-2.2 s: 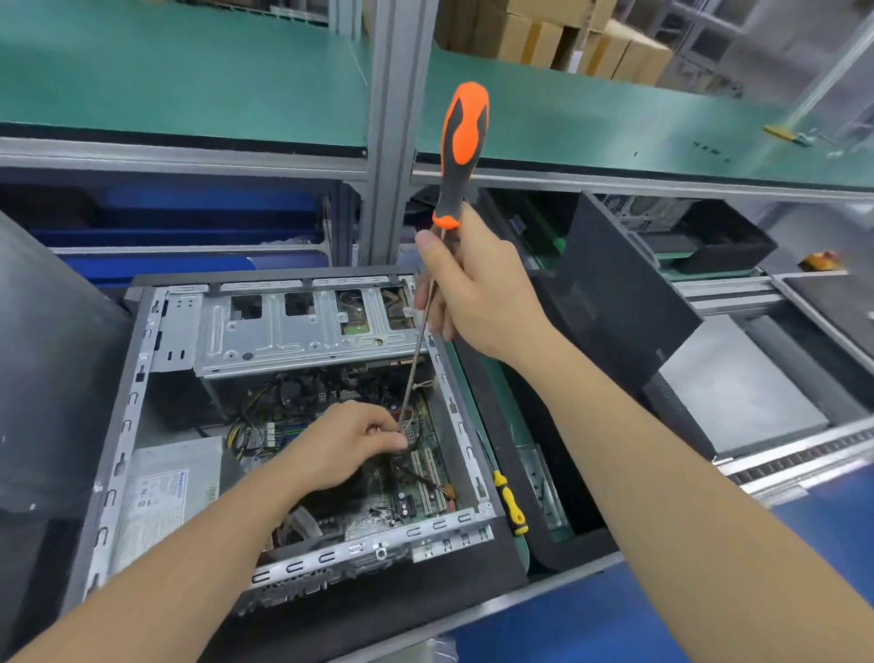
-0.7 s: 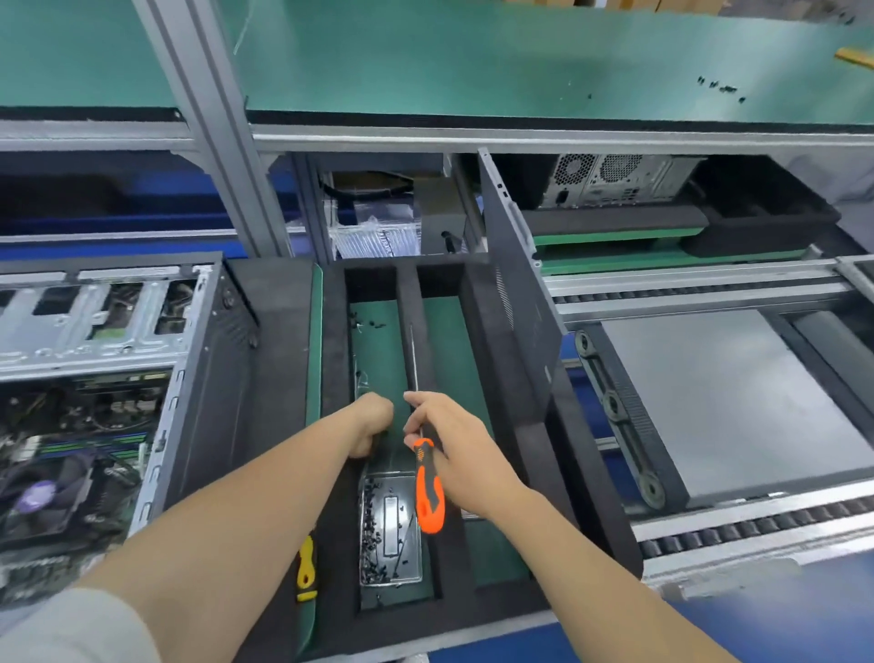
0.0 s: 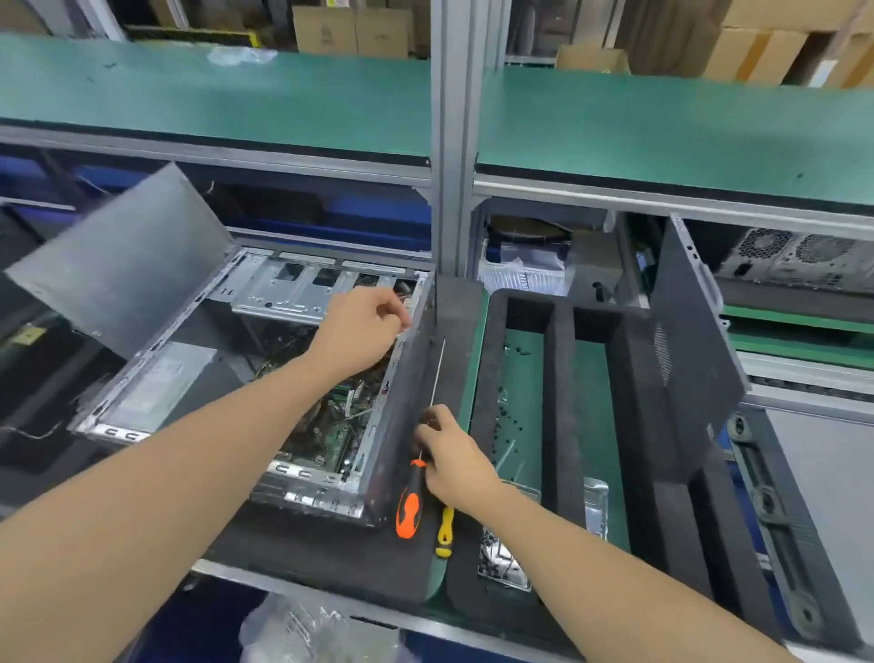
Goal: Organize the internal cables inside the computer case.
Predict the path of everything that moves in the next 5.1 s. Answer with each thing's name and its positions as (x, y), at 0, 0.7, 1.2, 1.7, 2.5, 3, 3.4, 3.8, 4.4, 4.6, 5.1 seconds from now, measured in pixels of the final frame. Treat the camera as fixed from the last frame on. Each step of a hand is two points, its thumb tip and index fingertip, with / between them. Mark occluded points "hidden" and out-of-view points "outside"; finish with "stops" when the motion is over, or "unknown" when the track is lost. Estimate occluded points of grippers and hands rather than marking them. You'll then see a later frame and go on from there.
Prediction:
orange and black screwdriver: (417, 472) (388, 532) stops
green motherboard with CPU fan: (321, 417) (321, 417) (289, 414) (294, 409) (280, 400) (289, 396) (292, 397) (286, 404) (254, 392) stops
black and yellow cable bundle: (273, 361) (286, 345) (266, 341) (234, 332) (158, 307) (75, 298) stops
left hand: (387, 319)/(407, 326) (243, 359)/(262, 365) (246, 353)/(264, 358) (250, 340)/(276, 334) (253, 366)/(276, 352) (287, 390)/(310, 348) (290, 388)/(303, 359) (282, 369)/(308, 355) (263, 397)/(262, 387) (251, 408)/(255, 404) (268, 434)/(247, 428)
right hand: (436, 454)/(425, 451) (281, 348)/(286, 340) (272, 452)/(297, 386) (274, 423)/(299, 348) (281, 422)/(286, 358) (276, 435)/(266, 439) (260, 424)/(268, 441) (237, 426)/(247, 428) (272, 399)/(278, 395) (315, 446)/(339, 440) (288, 455)/(298, 436)

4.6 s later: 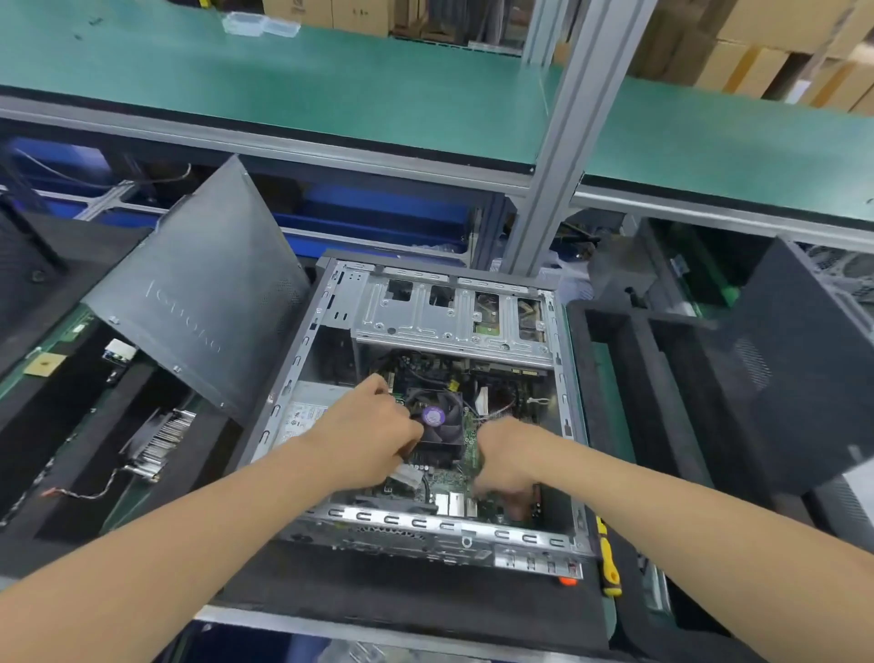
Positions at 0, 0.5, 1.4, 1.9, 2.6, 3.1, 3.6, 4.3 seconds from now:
left hand: (400, 453)/(402, 448) (460, 490)/(414, 480) (417, 478)/(402, 490) (420, 471)/(398, 466) (394, 466)/(391, 486) (388, 467)/(388, 485) (402, 467)/(391, 485) (394, 381)/(402, 380)
right hand: (473, 491)/(495, 482) (465, 508)/(460, 482) (439, 454)/(388, 428) (419, 452)/(381, 415) (436, 453)/(393, 402) (412, 419)/(403, 386) (409, 446)/(418, 400) (412, 477)/(414, 387)

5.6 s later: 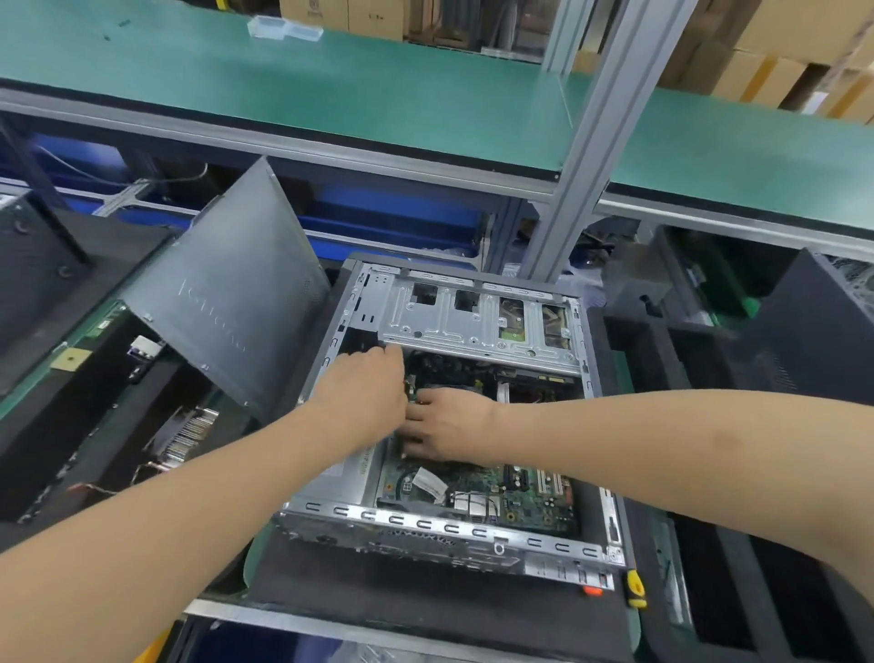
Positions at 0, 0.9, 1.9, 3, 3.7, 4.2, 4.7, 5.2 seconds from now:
left hand: (394, 382)/(389, 370) (479, 502)/(410, 541) (446, 568)/(411, 519) (478, 466)/(414, 464) (434, 450)/(406, 447) (466, 457)/(458, 451) (474, 453)/(464, 448) (418, 468)/(419, 457)
right hand: (447, 442)/(433, 446) (444, 446)/(415, 437) (443, 453)/(407, 443) (446, 461)/(404, 437) (468, 459)/(412, 429) (462, 454)/(423, 432) (464, 458)/(427, 437) (465, 459)/(409, 434)

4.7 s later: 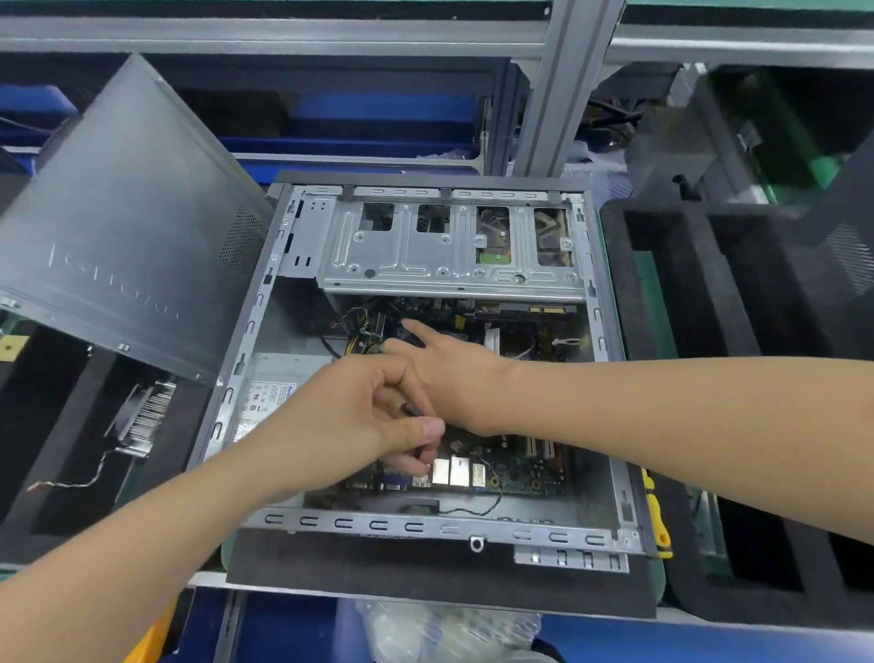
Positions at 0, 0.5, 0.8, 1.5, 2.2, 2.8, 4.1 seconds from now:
black and yellow cable bundle: (358, 332) (358, 332) (358, 332) (358, 332) (358, 332) (358, 332) (390, 353)
left hand: (440, 427)/(425, 423) (361, 459)/(355, 451) (330, 448)/(349, 440) (346, 448)/(348, 439) (385, 529)/(394, 528) (401, 482)/(405, 474) (398, 339)/(416, 311)
right hand: (449, 414)/(404, 393) (452, 413)/(382, 392) (440, 419)/(377, 396) (441, 416)/(379, 389) (467, 399)/(381, 384) (462, 445)/(399, 413) (430, 435)/(406, 372)

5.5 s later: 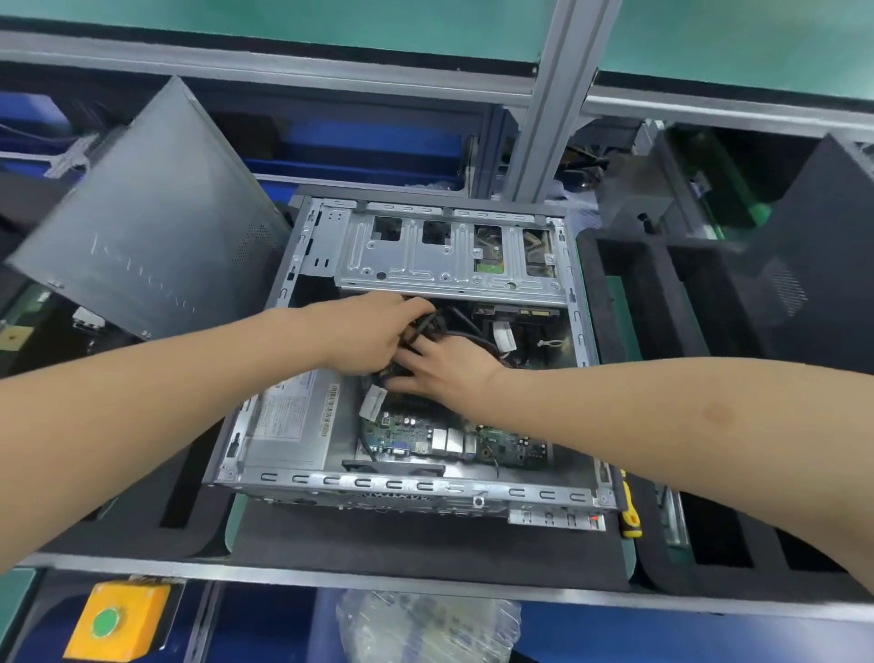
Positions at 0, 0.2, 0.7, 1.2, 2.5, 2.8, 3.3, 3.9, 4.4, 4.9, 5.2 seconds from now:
green motherboard with CPU fan: (457, 407) (455, 409) (454, 410) (459, 402) (467, 395) (466, 383) (464, 399) stops
black and yellow cable bundle: (417, 328) (414, 328) (387, 330) (387, 330) (378, 329) (372, 325) (372, 333) stops
left hand: (398, 334)/(438, 306) (386, 332)/(399, 320) (407, 428)/(359, 432) (379, 419)/(335, 424) (359, 384)/(337, 395) (365, 383)/(369, 370) (362, 382)/(375, 370) (360, 379)/(370, 356) (359, 366)/(368, 347) (361, 356)/(376, 344) (362, 359)/(375, 350)
right hand: (446, 396)/(374, 372) (449, 384)/(383, 366) (433, 390)/(380, 377) (455, 369)/(396, 355) (459, 348)/(392, 360) (458, 348)/(392, 348) (468, 354)/(384, 358) (478, 358)/(388, 351) (474, 352)/(389, 348) stops

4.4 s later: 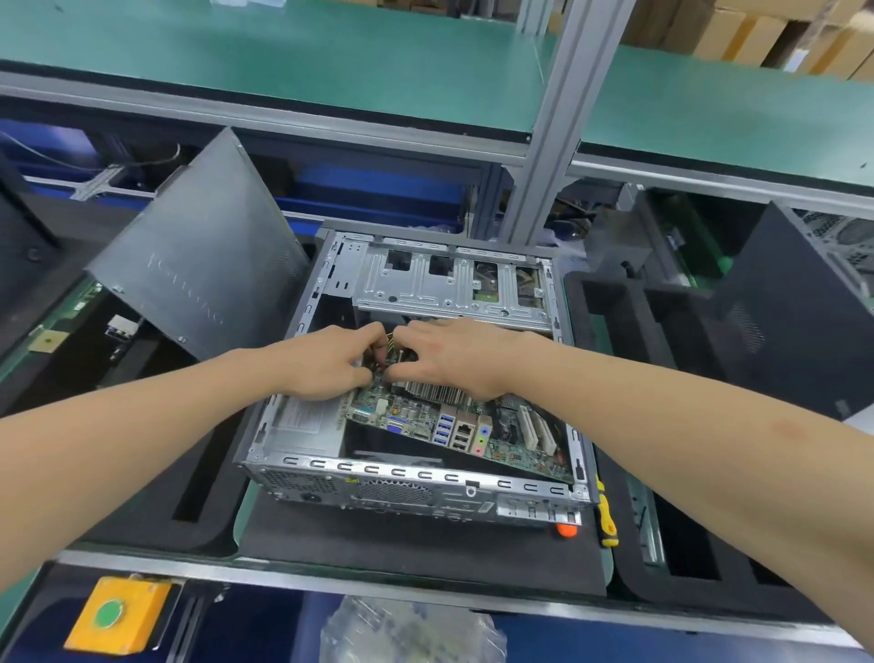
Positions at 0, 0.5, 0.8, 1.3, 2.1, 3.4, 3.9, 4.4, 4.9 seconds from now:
green motherboard with CPU fan: (462, 403) (457, 403) (459, 404) (454, 414) (459, 400) (463, 357) (465, 352) (468, 346) (436, 382)
black and yellow cable bundle: (385, 349) (386, 347) (387, 348) (400, 339) (378, 352) (378, 352) (378, 352) (378, 352) hidden
left hand: (370, 374)/(379, 358) (373, 365)/(387, 355) (374, 367)/(387, 359) (381, 372)/(389, 362) (344, 445)/(348, 427) (347, 309)/(355, 323) unknown
right hand: (470, 367)/(397, 361) (468, 369)/(394, 360) (467, 371)/(393, 358) (458, 388)/(382, 369) (473, 360)/(390, 349) (482, 346)/(382, 310) unknown

